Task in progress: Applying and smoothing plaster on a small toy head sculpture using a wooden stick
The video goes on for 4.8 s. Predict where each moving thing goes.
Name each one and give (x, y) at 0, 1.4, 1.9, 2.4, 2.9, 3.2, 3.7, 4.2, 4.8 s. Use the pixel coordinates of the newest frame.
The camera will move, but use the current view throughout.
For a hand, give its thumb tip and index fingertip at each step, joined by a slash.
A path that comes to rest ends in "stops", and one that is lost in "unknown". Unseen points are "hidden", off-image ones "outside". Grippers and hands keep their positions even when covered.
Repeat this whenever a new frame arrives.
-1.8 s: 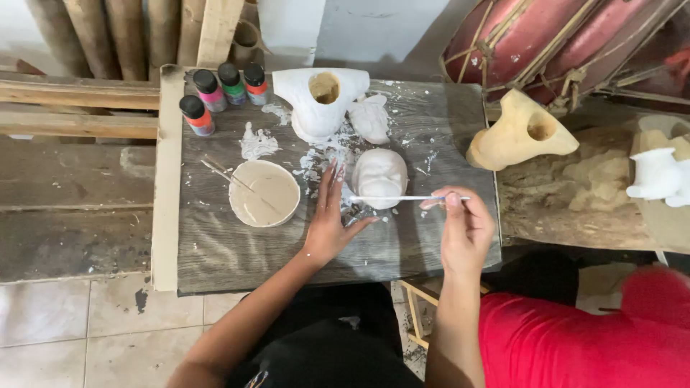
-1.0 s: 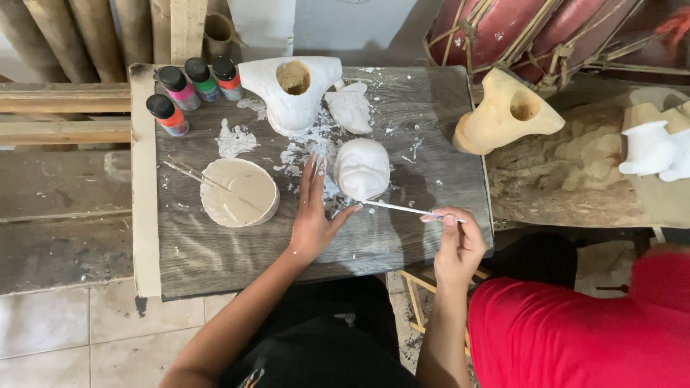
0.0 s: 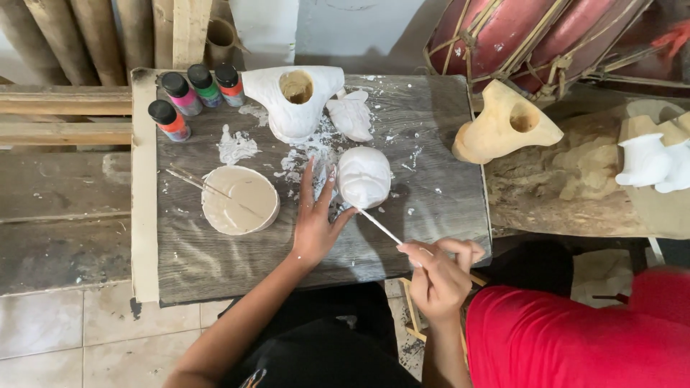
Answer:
thin white plastering stick: (385, 231) (416, 224) (421, 221) (433, 211) (435, 204) (436, 204) (432, 205) (434, 203) (426, 206)
right hand: (428, 254)/(402, 249) (452, 233)/(435, 233) (463, 226)/(447, 228) (474, 217)/(460, 218) (472, 204)/(453, 208) (476, 202)/(456, 207) (467, 203)/(448, 209) (473, 202)/(454, 208) (464, 207)/(447, 211)

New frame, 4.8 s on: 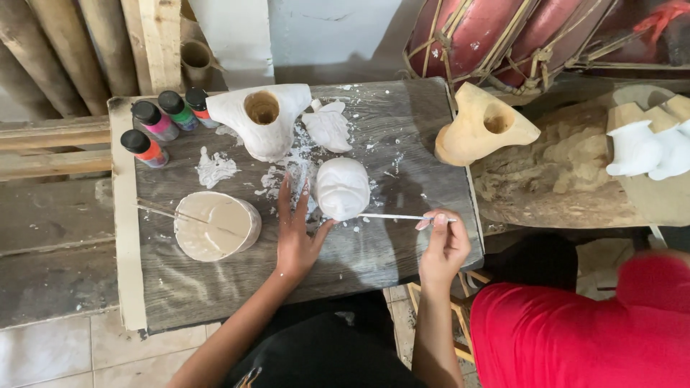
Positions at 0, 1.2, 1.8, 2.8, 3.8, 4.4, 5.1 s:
thin white plastering stick: (408, 217) (424, 203) hidden (311, 223) (397, 208) (386, 218) (381, 221)
left hand: (334, 217)/(306, 183) (331, 204)/(301, 178) (278, 196)/(254, 195) (330, 203)/(307, 180) stops
right hand: (445, 215)/(428, 220) (470, 208)/(452, 210) (216, 247)/(204, 253) (351, 212)/(335, 211) (432, 211)/(417, 213) (420, 220)/(402, 223) (408, 225)/(395, 227)

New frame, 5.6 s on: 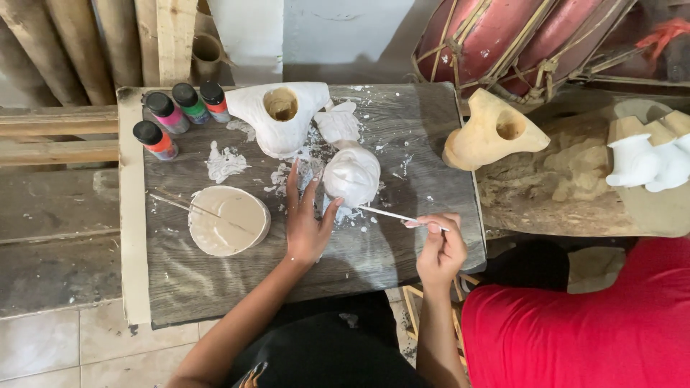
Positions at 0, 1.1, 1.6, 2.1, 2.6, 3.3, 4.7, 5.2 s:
thin white plastering stick: (401, 218) (413, 215) (407, 218) (416, 211) (413, 207) (427, 195) (426, 194) (427, 183)
right hand: (437, 220)/(420, 224) (447, 220)/(430, 223) (439, 223)/(422, 224) (453, 215)/(433, 218) (450, 207)/(432, 212) (470, 200)/(453, 201) (469, 196)/(449, 199) (469, 188)/(451, 190)

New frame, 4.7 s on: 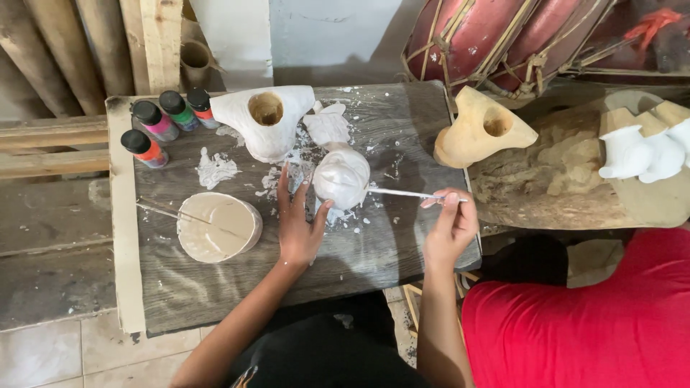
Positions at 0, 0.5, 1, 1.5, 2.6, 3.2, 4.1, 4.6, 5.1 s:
thin white plastering stick: (416, 194) (417, 184) (419, 190) (416, 196) (393, 219) (387, 229) (375, 229) (369, 233) (375, 232)
left hand: (329, 201)/(309, 182) (330, 201)/(309, 183) (330, 200)/(308, 181) (330, 200)/(308, 181) (331, 201)/(309, 183) (333, 202)/(309, 184) (337, 207)/(316, 181) (346, 212)/(322, 184) (345, 213)/(320, 183)
right hand: (459, 196)/(440, 199) (458, 187)/(442, 190) (458, 190)/(441, 193) (456, 197)/(438, 202) (427, 214)/(411, 220) (419, 236)/(403, 234) (403, 242)/(387, 240) (397, 249)/(381, 247) (404, 249)/(389, 247)

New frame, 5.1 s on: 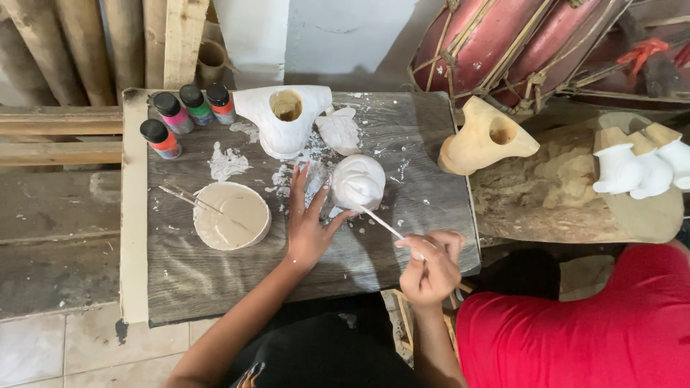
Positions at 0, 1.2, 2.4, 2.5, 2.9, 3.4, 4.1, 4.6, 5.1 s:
white plaster-coated toy head: (357, 183) (357, 183) (357, 183) (357, 183) (357, 183) (352, 181) (348, 189) (349, 205) (351, 210)
thin white plastering stick: (386, 226) (410, 176) (401, 165) (403, 154) (388, 122) (382, 119) (379, 126) (381, 137) (383, 144)
left hand: (353, 211)/(331, 180) (309, 203)/(302, 176) (289, 200)/(291, 189) (289, 202)/(289, 191) (281, 205)/(299, 191) (280, 204)/(296, 194) (279, 216)/(292, 199) (276, 225)/(293, 209) (279, 234)/(297, 213)
right hand: (414, 244)/(399, 241) (429, 208)/(423, 195) (418, 197)/(409, 177) (423, 185)/(413, 165) (411, 155)/(398, 138) (404, 151)/(392, 134) (403, 162)/(392, 144) (405, 192)/(396, 171) (406, 199)/(397, 177)

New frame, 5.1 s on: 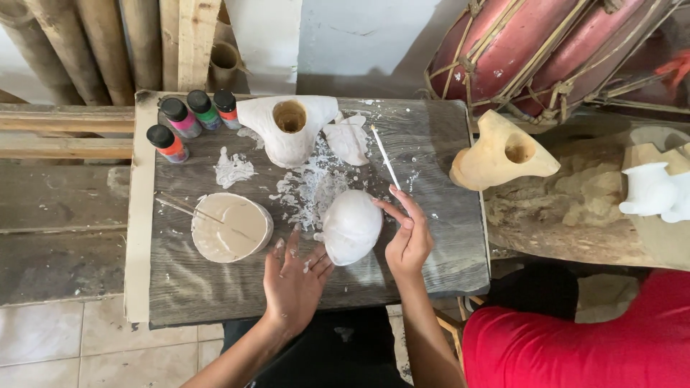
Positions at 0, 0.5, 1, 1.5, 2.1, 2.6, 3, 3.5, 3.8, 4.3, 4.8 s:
white plaster-coated toy head: (351, 226) (376, 200) (401, 169) (401, 174) (391, 178) stops
thin white plastering stick: (387, 161) (414, 139) (437, 104) (444, 118) (450, 131) (440, 181) (286, 228) (317, 217) (332, 211) (353, 204) (452, 191)
left hand: (277, 246)/(299, 223) (304, 212)/(320, 199) (341, 176)/(349, 178) (337, 178)/(343, 169) (305, 214)/(308, 197) (332, 224)/(310, 197) (337, 236)/(302, 201) (332, 230)/(320, 216) (333, 233)/(328, 224) (327, 233)/(322, 227) (326, 232)/(327, 223)
right hand: (408, 220)/(400, 197) (436, 195)/(424, 170) (457, 157)/(445, 134) (460, 173)/(449, 150) (468, 190)/(460, 162) (473, 214)/(463, 199) (306, 232)/(296, 224) (247, 227)/(245, 225) (242, 225)/(242, 227) (400, 194)/(393, 193) (493, 205)/(483, 205)

